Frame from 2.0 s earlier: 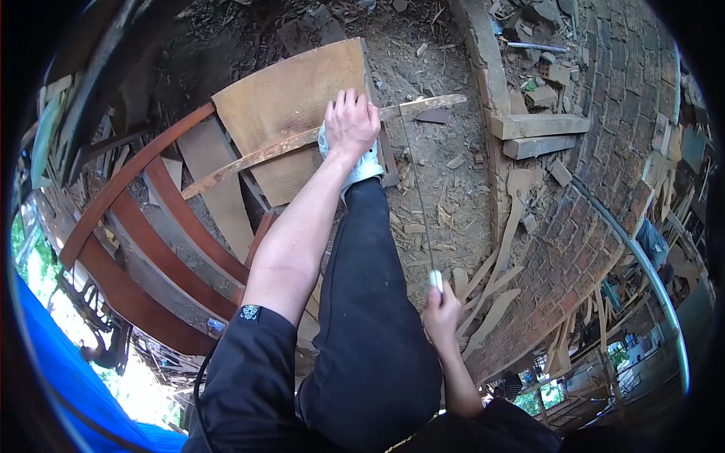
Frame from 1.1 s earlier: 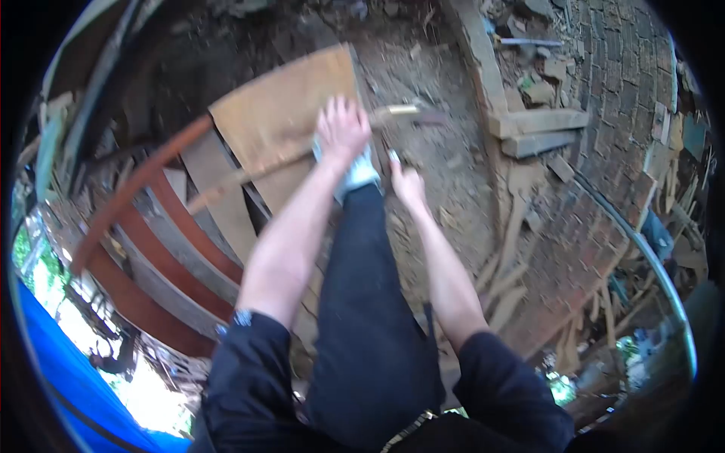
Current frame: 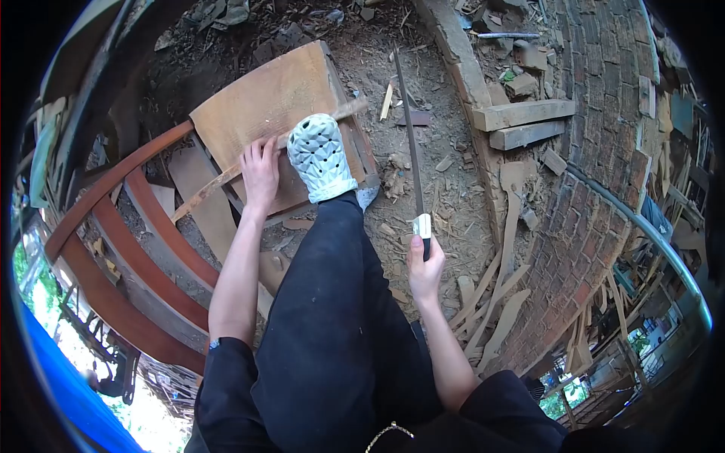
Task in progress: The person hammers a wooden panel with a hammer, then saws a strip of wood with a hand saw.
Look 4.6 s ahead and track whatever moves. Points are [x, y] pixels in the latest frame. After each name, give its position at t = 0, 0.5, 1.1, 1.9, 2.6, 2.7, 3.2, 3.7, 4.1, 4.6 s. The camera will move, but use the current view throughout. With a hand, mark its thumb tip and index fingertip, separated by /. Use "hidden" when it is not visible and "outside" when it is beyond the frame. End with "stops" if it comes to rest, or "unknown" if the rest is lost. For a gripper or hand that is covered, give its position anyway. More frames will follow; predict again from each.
hand saw with white and black handle: [412, 159] [404, 165] [382, 159] [389, 171] [366, 149] [361, 140] [369, 143] [375, 164] [387, 224] [374, 178]
long narrow wooden strip: [270, 147] [279, 150] [286, 141] [287, 148] stops
left hand: [277, 154]/[274, 137] [285, 156]/[287, 136] [282, 153]/[289, 135] [288, 142]/[285, 133] [326, 104]/[317, 107] stops
right hand: [414, 235]/[411, 245] [410, 243]/[411, 251] [396, 234]/[400, 244] [407, 249]/[409, 259] [378, 198]/[385, 215] [366, 176]/[375, 195] [381, 184]/[390, 206] [391, 223]/[396, 240] [407, 287]/[412, 291] [383, 234]/[392, 253]

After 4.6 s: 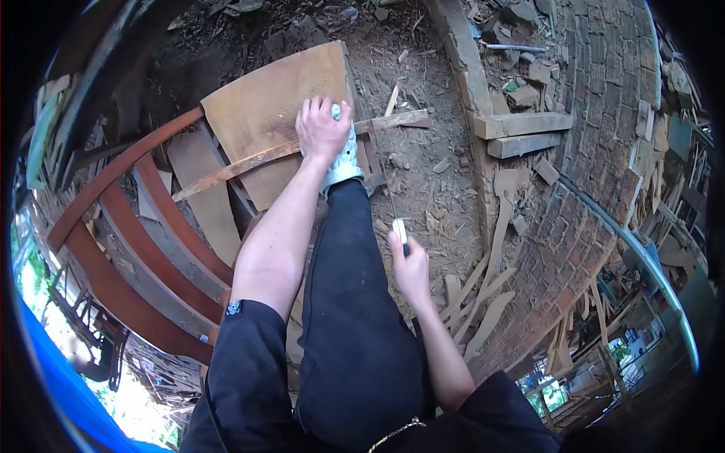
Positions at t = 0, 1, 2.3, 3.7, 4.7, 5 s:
hand saw with white and black handle: [385, 181] [413, 193] [399, 133] [416, 188] [399, 136] [400, 144]
long narrow wooden strip: [298, 145] [308, 140] [310, 139] [311, 143] [311, 135] [312, 135]
left hand: [344, 106]/[334, 108] [298, 148]/[300, 132] [350, 105]/[342, 107] [349, 107]/[343, 108] [351, 102]/[344, 102] [352, 101]/[346, 102]
right hand: [391, 234]/[397, 252] [425, 256]/[425, 256] [410, 180]/[410, 200] [436, 265]/[431, 268] [405, 182]/[405, 199] [404, 195]/[404, 208]

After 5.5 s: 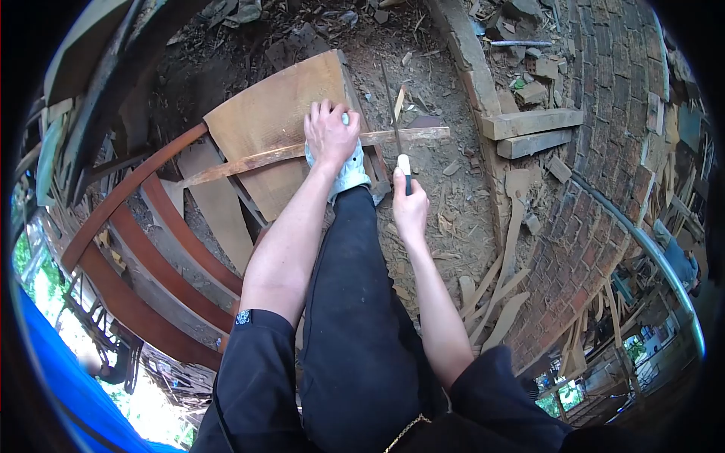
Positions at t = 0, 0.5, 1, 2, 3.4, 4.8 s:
hand saw with white and black handle: [397, 134] [393, 123] [404, 131] [393, 121] [400, 140] [410, 164]
long narrow wooden strip: [312, 148] [312, 142] [307, 138] [305, 137] [302, 138] [297, 140]
left hand: [351, 111]/[344, 112] [366, 131]/[365, 122] [363, 118]/[351, 111] [346, 110]/[338, 112] stops
right hand: [399, 168]/[401, 188] [399, 153]/[400, 175] [416, 183]/[416, 197] [405, 166]/[406, 187] [418, 191]/[422, 209] [437, 228]/[437, 249]

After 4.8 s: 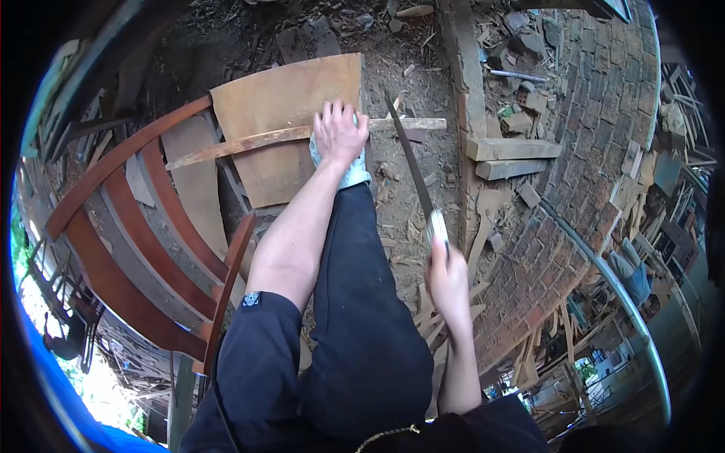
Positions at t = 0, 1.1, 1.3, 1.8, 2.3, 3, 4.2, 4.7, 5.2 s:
hand saw with white and black handle: [417, 176] [398, 132] [406, 184] [412, 205] [409, 186] [404, 160] [405, 178] [404, 199] [437, 218]
long narrow wooden strip: [306, 133] [306, 133] [306, 133] [314, 135] [319, 132] [321, 131] [325, 132] [301, 134] [302, 137]
left hand: [359, 113]/[350, 114] [358, 115]/[350, 114] [359, 114]/[350, 114] [360, 114]/[351, 112] [361, 115]/[352, 114] [360, 115]/[352, 114] [361, 116]/[352, 114] [360, 115]/[352, 114] [332, 121]/[331, 111]
right hand: [434, 235]/[428, 253] [404, 180]/[401, 192] [411, 253]/[407, 260] [417, 278]/[418, 287] [411, 241]/[408, 248] [405, 209]/[404, 221] [404, 234]/[405, 241] [402, 251]/[403, 261] [431, 275]/[424, 286]

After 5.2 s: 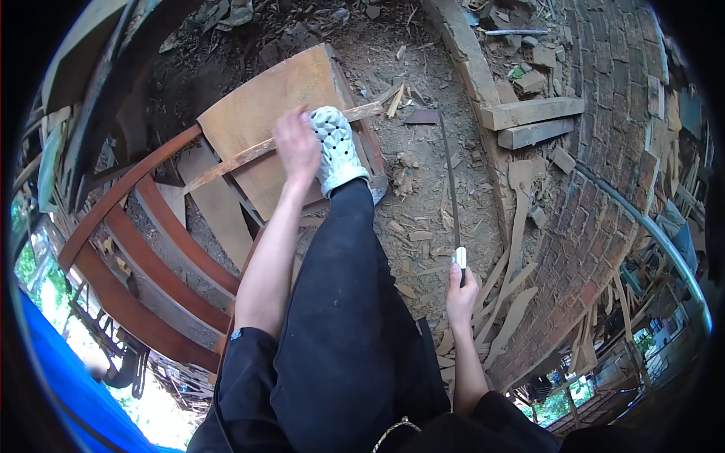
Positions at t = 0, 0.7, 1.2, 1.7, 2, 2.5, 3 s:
hand saw with white and black handle: [452, 198] [440, 181] [403, 193] [383, 149] [394, 200] [394, 177] [371, 111]
long narrow wooden strip: [282, 140] [303, 132] stops
left hand: [308, 117]/[306, 107] [294, 144]/[298, 129] [295, 119]/[293, 112] [333, 99]/[329, 106] stops
right hand: [455, 264]/[451, 278] [440, 268]/[439, 275] [416, 264]/[422, 268] [387, 188]/[396, 203] [410, 272]/[415, 275] [405, 249]/[410, 256] [381, 164]/[387, 182]

